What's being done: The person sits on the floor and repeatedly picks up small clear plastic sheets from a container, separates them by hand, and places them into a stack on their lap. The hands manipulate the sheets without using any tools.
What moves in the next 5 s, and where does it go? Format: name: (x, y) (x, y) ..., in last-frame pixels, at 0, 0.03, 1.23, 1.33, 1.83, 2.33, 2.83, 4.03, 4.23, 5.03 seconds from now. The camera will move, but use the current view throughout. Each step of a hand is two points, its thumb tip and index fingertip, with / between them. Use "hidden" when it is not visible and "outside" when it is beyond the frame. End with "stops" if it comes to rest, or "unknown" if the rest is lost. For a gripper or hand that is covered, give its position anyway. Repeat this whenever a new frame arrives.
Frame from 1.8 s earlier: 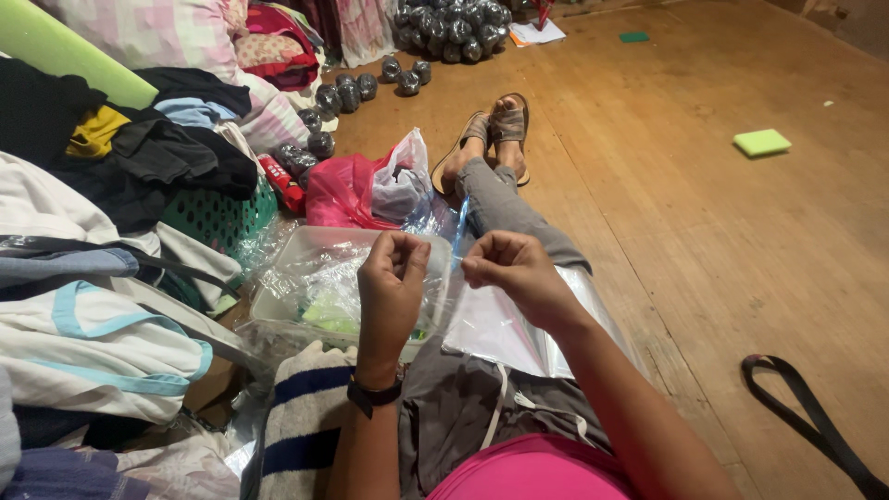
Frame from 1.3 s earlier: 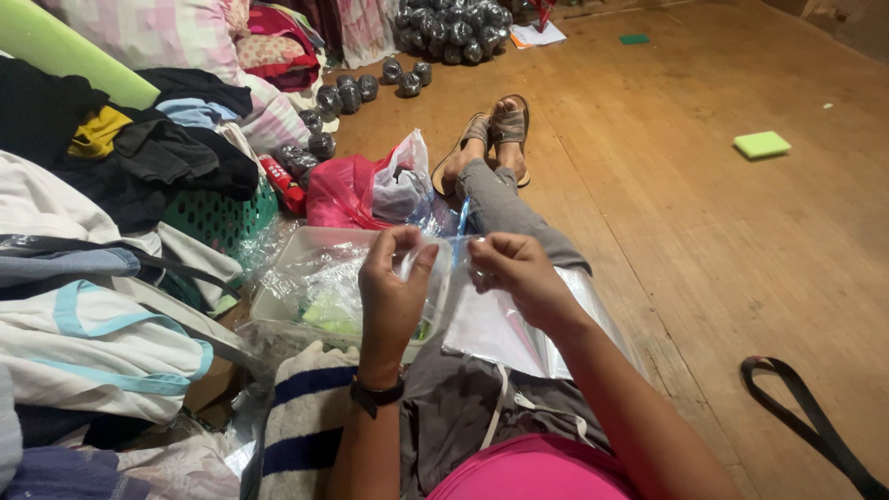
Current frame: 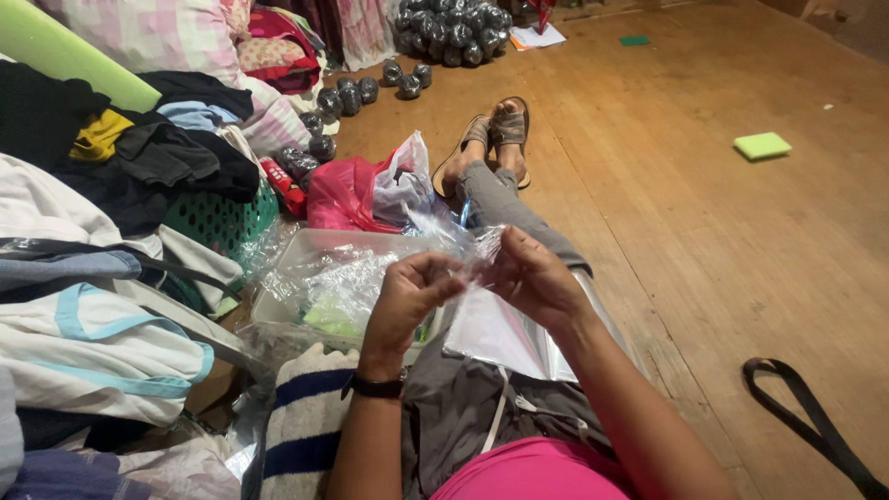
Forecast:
clear plastic sheet: (461, 247) (462, 249) (463, 257) (469, 257) (449, 260) (448, 266) (452, 253) (351, 280) (355, 281) hidden
left hand: (449, 271)/(454, 267) (454, 276)/(457, 270) (441, 250)/(451, 259) (450, 269)/(458, 269) (426, 245)/(436, 256) (417, 245)/(430, 260) (424, 254)/(441, 259) (343, 272)/(299, 290) (350, 270)/(312, 261) (458, 281)/(445, 260)
right hand: (510, 231)/(500, 243) (509, 229)/(500, 243) (497, 241)/(485, 247) (501, 234)/(487, 242) (467, 270)/(462, 268) (483, 250)/(473, 259) (498, 235)/(480, 237) (523, 280)/(527, 272) (526, 273)/(529, 268) (523, 264)/(523, 261)

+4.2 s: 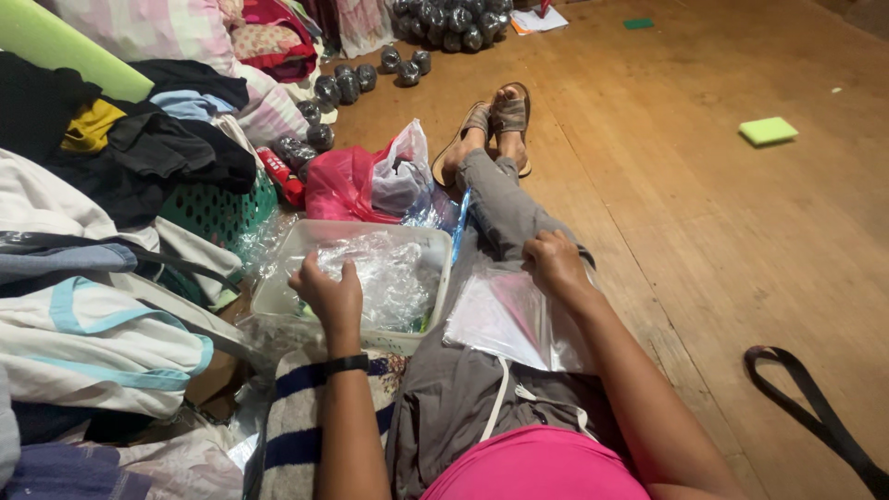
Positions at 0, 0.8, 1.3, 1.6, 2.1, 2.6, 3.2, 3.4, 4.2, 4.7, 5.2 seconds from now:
clear plastic sheet: (514, 311) (512, 302) (511, 296) (502, 292) (520, 277) (523, 285) (517, 248) (524, 251) (462, 247) (456, 261) (453, 261)
left hand: (348, 263)/(311, 254) (457, 273)/(444, 251) (462, 267)/(466, 267) (414, 248)/(419, 247) (401, 252)/(406, 249) (389, 261)/(408, 255) (408, 260)/(403, 245) (423, 260)/(421, 259) (458, 259)/(440, 212) (449, 280)/(445, 245) (451, 266)/(445, 251)
right hand: (526, 265)/(529, 259) (523, 255)/(524, 252) (534, 256)/(538, 250) (576, 288)/(582, 282) (627, 223)/(624, 213) (651, 223)/(627, 219) (641, 220)/(641, 198) (646, 215)/(639, 194) (472, 262)/(486, 271) (467, 275)/(477, 274) (465, 268)/(468, 263)

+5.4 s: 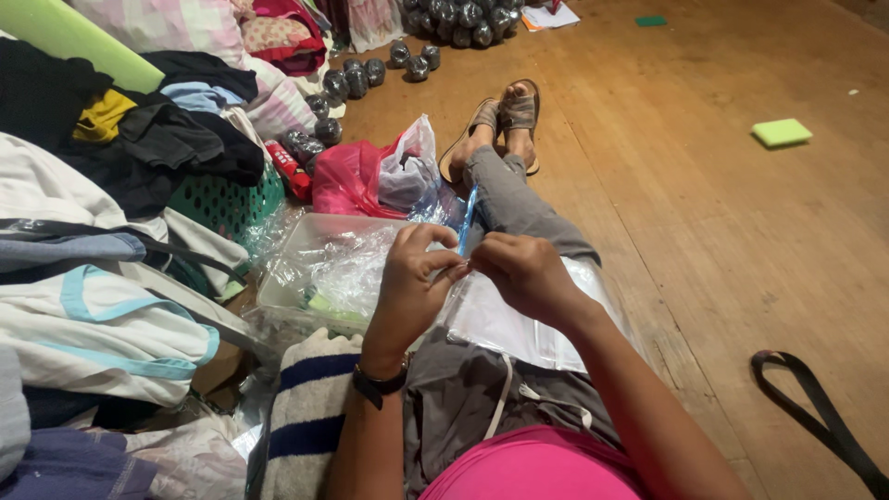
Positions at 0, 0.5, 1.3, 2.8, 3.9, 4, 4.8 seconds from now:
clear plastic sheet: (465, 260) (465, 239) (471, 249) (477, 248) (469, 230) (470, 229) (470, 251)
left hand: (467, 269)/(462, 263) (464, 243)/(467, 232) (463, 239)/(472, 230) (469, 245)/(475, 249) (385, 245)/(380, 237) (374, 253)/(368, 242) (451, 236)/(451, 238)
right hand: (475, 266)/(482, 261) (466, 255)/(468, 248) (485, 242)/(485, 242) (485, 246)/(488, 247) (549, 228)/(545, 216) (571, 215)/(567, 205) (484, 266)/(502, 266)

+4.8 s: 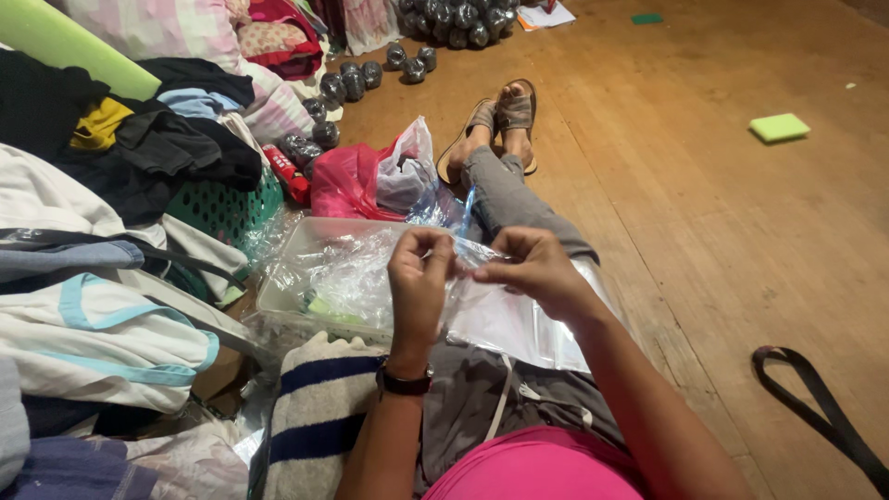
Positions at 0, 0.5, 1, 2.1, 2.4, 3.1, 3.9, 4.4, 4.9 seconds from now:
clear plastic sheet: (467, 254) (468, 247) (465, 245) (459, 258) (478, 246) (476, 254) (459, 259) (460, 254) (441, 252)
left hand: (447, 240)/(447, 242) (455, 241)/(449, 247) (467, 249)/(441, 243) (416, 232)/(427, 234) (461, 266)/(460, 261) (458, 255)/(461, 256) (433, 244)/(439, 253) (422, 234)/(440, 251) (415, 236)/(432, 239)
right hand: (480, 269)/(498, 268) (489, 238)/(493, 262) (498, 238)/(501, 236) (492, 246)/(495, 250) (515, 220)/(512, 236) (510, 230)/(498, 246) (493, 243)/(475, 253) (490, 251)/(481, 252) (480, 246)/(478, 226)

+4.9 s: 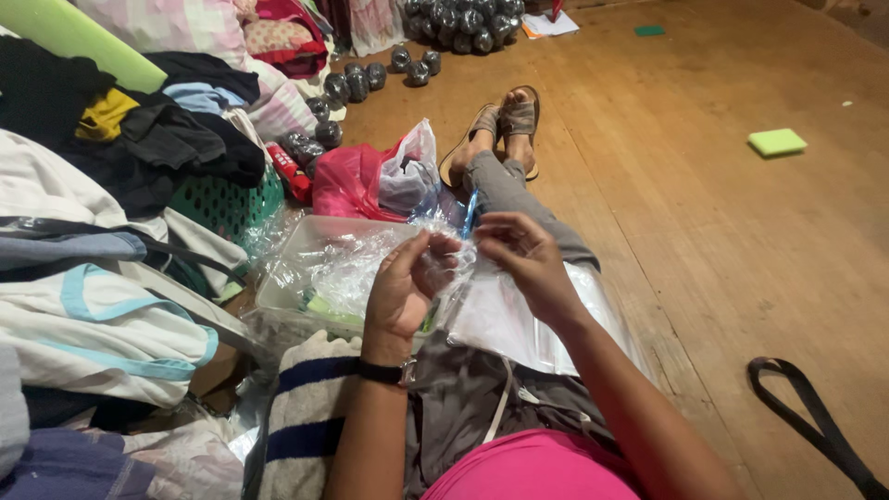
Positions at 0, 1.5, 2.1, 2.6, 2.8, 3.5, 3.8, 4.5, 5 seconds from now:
clear plastic sheet: (447, 253) (370, 277) hidden hidden hidden hidden hidden hidden hidden
clear plastic sheet: hidden (517, 305) (516, 298) (517, 291) (519, 279) (528, 282) (525, 285) (525, 257) (475, 275)
left hand: (422, 236)/(438, 240) (366, 274)/(349, 280) (474, 277)/(474, 271) (448, 250)/(456, 249) (421, 245)/(429, 241) (404, 255)/(418, 250) (417, 262)/(419, 244) (435, 262)/(433, 259) (477, 278)/(481, 276)
right hand: (486, 248)/(485, 228) (532, 258)/(532, 254) (537, 257)/(538, 253) (573, 286)/(579, 278) (604, 265)/(600, 261) (647, 220)/(633, 221) (675, 199)/(621, 223) (658, 225)/(649, 193) (478, 272)/(481, 290)

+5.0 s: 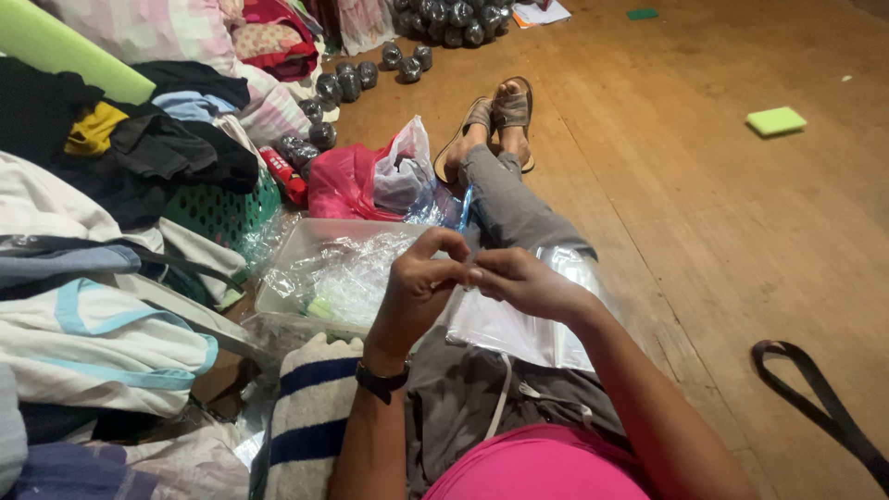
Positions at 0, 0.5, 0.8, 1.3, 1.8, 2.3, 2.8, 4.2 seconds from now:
clear plastic sheet: (468, 274) (458, 254) (459, 261) (459, 263) (461, 244) (469, 247) (464, 244) (470, 252)
left hand: (470, 277)/(473, 275) (447, 257)/(430, 217) (452, 269)/(452, 237) (456, 252)/(458, 265) (458, 254)/(470, 246) (469, 263)/(470, 249) (452, 246)/(464, 243) (462, 250)/(468, 249)
right hand: (472, 271)/(476, 288) (464, 266)/(482, 265) (468, 273)/(481, 271) (470, 271)/(475, 265) (475, 261)/(471, 264) (474, 253)/(473, 240) (472, 248)/(475, 246) (474, 250)/(476, 239)

